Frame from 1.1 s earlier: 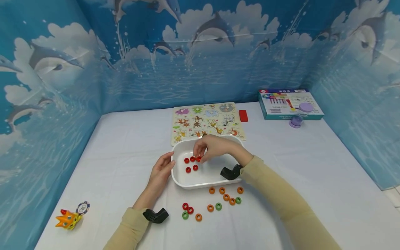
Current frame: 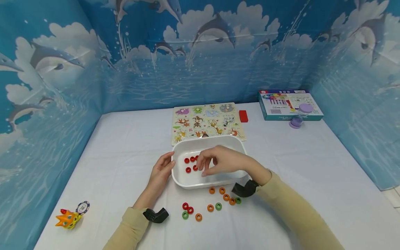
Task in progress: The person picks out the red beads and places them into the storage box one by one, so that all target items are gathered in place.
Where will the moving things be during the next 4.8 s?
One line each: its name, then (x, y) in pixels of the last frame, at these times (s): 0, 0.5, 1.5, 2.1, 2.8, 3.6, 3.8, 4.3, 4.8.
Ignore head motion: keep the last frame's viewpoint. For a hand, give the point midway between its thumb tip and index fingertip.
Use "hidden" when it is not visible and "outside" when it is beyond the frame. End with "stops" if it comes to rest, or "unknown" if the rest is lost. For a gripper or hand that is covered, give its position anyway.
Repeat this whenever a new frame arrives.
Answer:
red ring bead: (186, 206) (186, 206) (188, 207) (190, 200) (205, 159) (205, 163) stops
right hand: (206, 172) (193, 205) (192, 207) (194, 198) (209, 157) (208, 153) (209, 154) (200, 209) (197, 212)

